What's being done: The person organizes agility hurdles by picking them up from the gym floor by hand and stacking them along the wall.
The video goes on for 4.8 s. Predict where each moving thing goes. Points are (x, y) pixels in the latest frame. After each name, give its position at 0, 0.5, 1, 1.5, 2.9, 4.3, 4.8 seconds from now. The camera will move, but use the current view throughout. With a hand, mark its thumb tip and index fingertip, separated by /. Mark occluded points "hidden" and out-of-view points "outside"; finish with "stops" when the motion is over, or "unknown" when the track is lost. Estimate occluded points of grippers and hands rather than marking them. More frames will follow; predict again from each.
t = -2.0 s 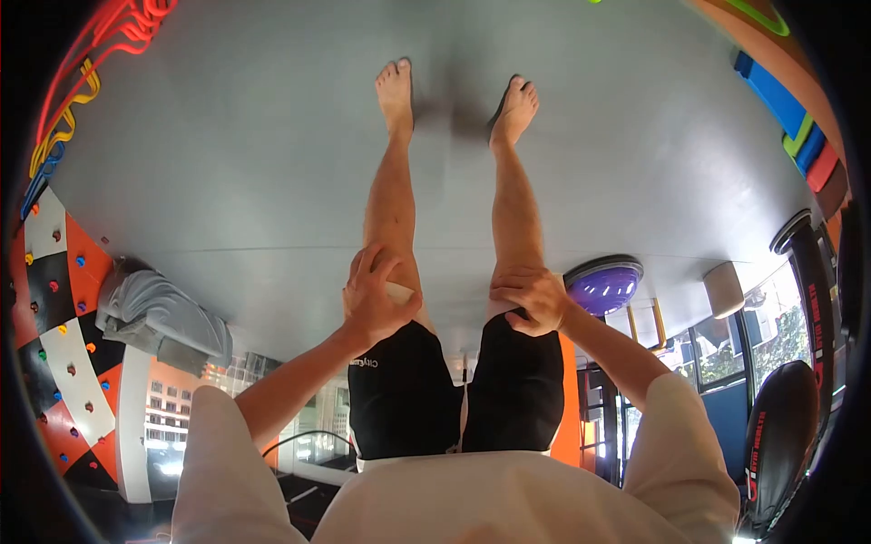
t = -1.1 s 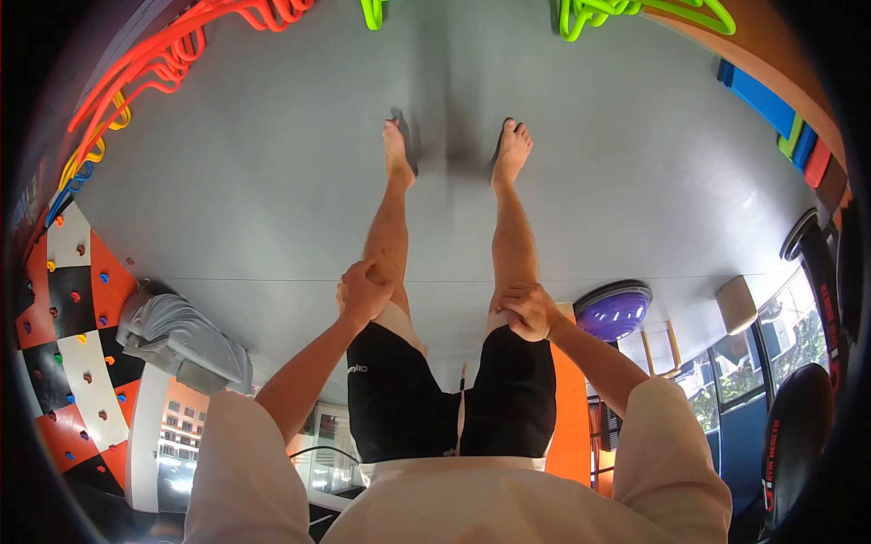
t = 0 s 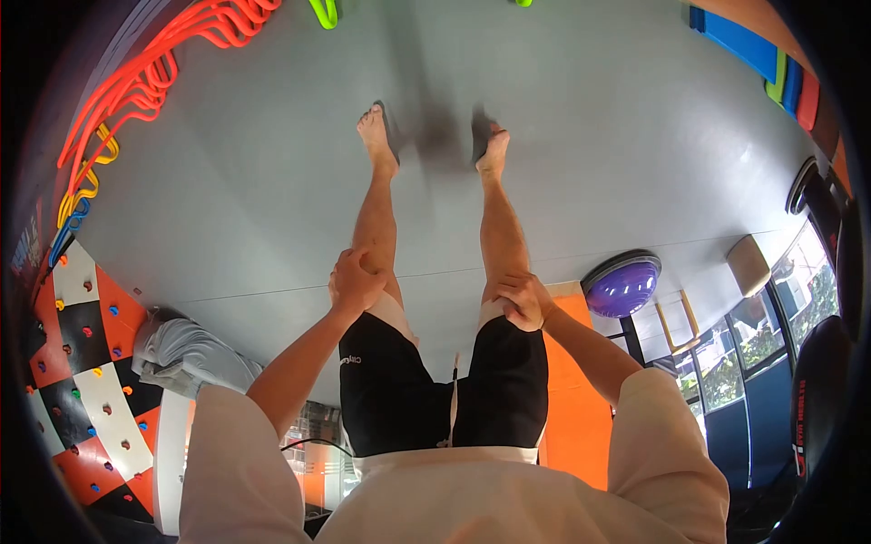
lime green agility hurdle: hidden hidden hidden hidden hidden (441, 160) (326, 472)
left hand: (379, 271)/(366, 251) (370, 275)/(358, 257) (380, 278)/(367, 260) (372, 283)/(361, 264) (408, 278)/(392, 258) (412, 156)/(401, 158) (289, 466)/(290, 459)
right hand: (511, 309)/(500, 300) (523, 305)/(514, 295) (530, 304)/(525, 294) (517, 308)/(514, 298) (531, 290)/(526, 283) (490, 152)/(496, 130) (347, 470)/(387, 480)

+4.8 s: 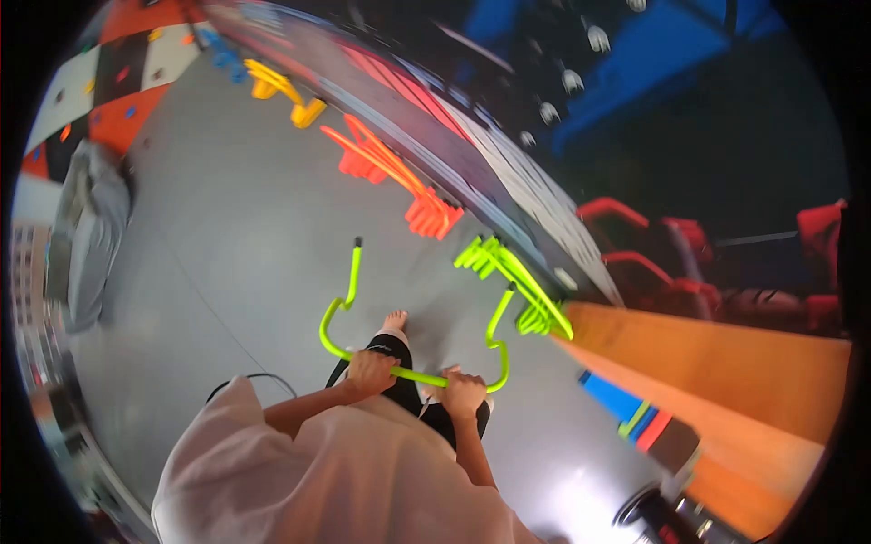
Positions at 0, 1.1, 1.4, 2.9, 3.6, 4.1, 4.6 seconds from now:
lime green agility hurdle: (419, 377) (417, 470) (414, 483) outside outside outside outside
left hand: (395, 368)/(390, 368) (395, 489)/(403, 494) (396, 502)/(401, 504) outside outside outside outside
right hand: (444, 373)/(449, 384) (416, 442)/(436, 440) (411, 458)/(430, 454) outside outside (190, 537)/(184, 533) (146, 520)/(144, 516)

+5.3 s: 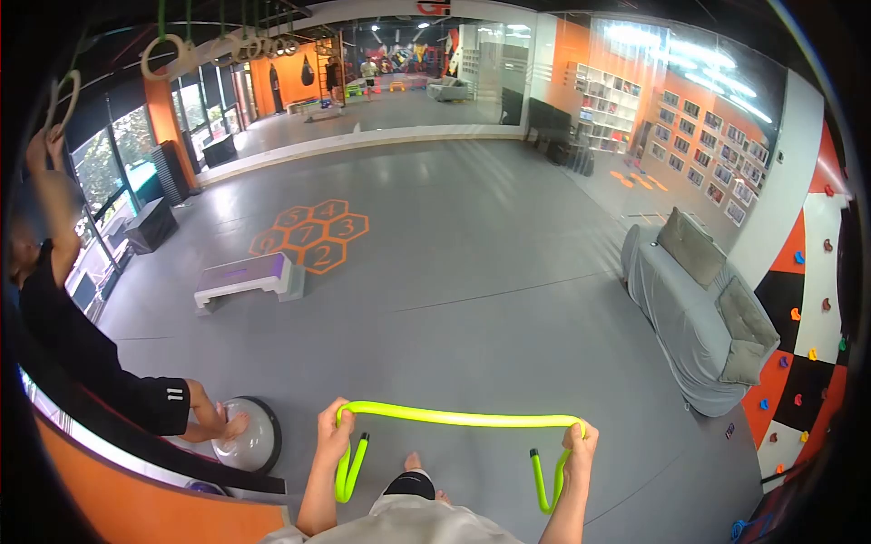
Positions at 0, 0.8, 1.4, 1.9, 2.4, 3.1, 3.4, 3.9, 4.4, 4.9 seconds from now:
lime green agility hurdle: (463, 419) (566, 234) (550, 186) (507, 212) (499, 185) (514, 189) (504, 233) (492, 243) (469, 183) hidden
left hand: (349, 407)/(355, 417) (515, 255)/(510, 264) (492, 219)/(490, 229) (465, 253)/(461, 263) (456, 205)/(453, 210) (484, 209)/(479, 211) (477, 244)/(475, 249) (472, 254)/(468, 255) (467, 186)/(466, 186) (479, 117)/(470, 113)
right hand: (577, 420)/(573, 437) (651, 295)/(647, 318) (600, 214)/(604, 228) (528, 210)/(534, 220) (527, 198)/(532, 204) (547, 207)/(549, 209) (532, 245)/(533, 246) (508, 251)/(509, 250) (497, 202)/(496, 204) (411, 188)/(410, 196)

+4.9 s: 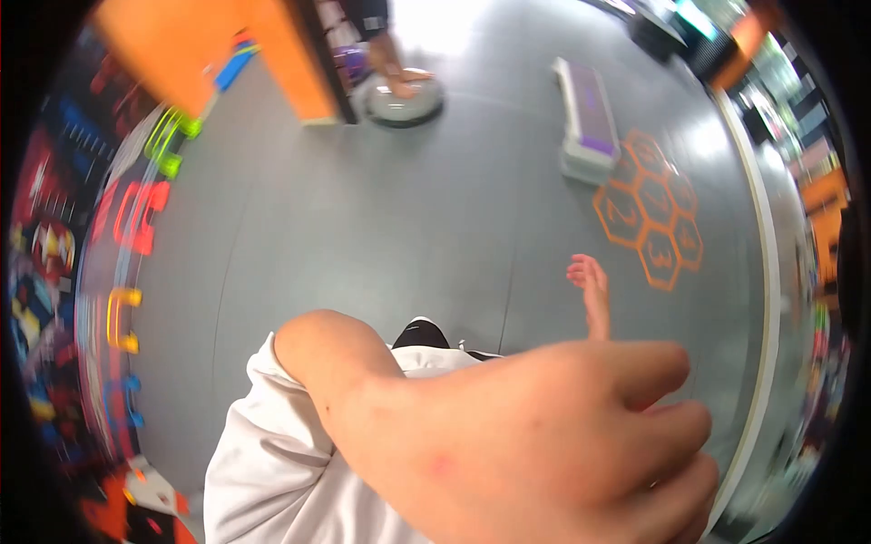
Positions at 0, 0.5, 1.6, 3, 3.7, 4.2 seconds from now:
left hand: (576, 513)/(636, 465) (71, 290)/(49, 278) (209, 221)/(216, 222) (113, 268)/(116, 266) (97, 245)/(100, 243) (93, 260)/(95, 260)
right hand: (586, 265)/(574, 264) (337, 169)/(338, 184) (268, 135)/(268, 141) (120, 206)/(122, 210) (106, 200)/(107, 202) (102, 208)/(104, 210)

